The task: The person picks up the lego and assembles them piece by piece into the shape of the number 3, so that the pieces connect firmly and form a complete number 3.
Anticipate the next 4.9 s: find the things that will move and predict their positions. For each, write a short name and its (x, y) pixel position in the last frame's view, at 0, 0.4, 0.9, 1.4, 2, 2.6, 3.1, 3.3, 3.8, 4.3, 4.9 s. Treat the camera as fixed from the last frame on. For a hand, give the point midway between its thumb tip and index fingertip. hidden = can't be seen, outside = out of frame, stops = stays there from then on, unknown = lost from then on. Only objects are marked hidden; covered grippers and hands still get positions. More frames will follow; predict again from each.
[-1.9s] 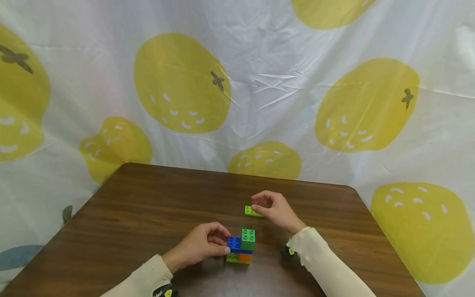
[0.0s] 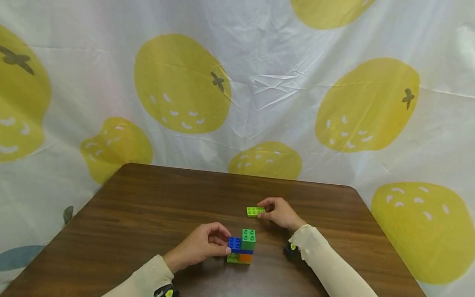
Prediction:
lime green flat lego plate: (256, 212) (256, 211) (256, 212) (256, 211) (255, 208) (255, 207) (253, 207) (252, 208) (251, 211) (251, 216) (247, 222)
right hand: (259, 207) (260, 208) (260, 208) (260, 207) (260, 206) (260, 205) (258, 206) (257, 206) (256, 209) (256, 214) (253, 220)

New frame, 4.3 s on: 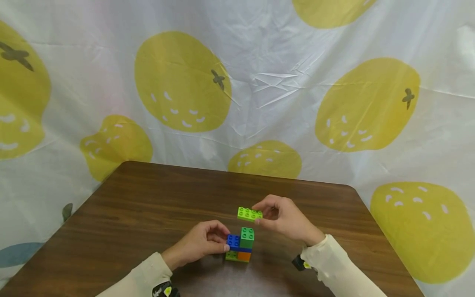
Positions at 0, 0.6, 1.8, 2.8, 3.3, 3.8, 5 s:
lime green flat lego plate: (250, 214) (247, 221) (241, 229) stops
right hand: (255, 212) (253, 219) (247, 225) (247, 228) (248, 229) (247, 229) (251, 233)

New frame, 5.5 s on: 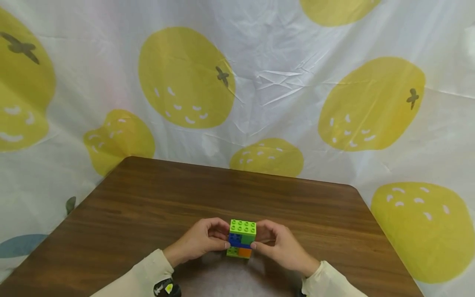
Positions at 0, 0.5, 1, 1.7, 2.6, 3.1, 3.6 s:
lime green flat lego plate: (243, 227) (245, 219) (245, 215) (245, 216) (245, 219) stops
left hand: (234, 232) (236, 228) (237, 223) (237, 224) stops
right hand: (252, 233) (254, 225) (256, 221) (255, 227) stops

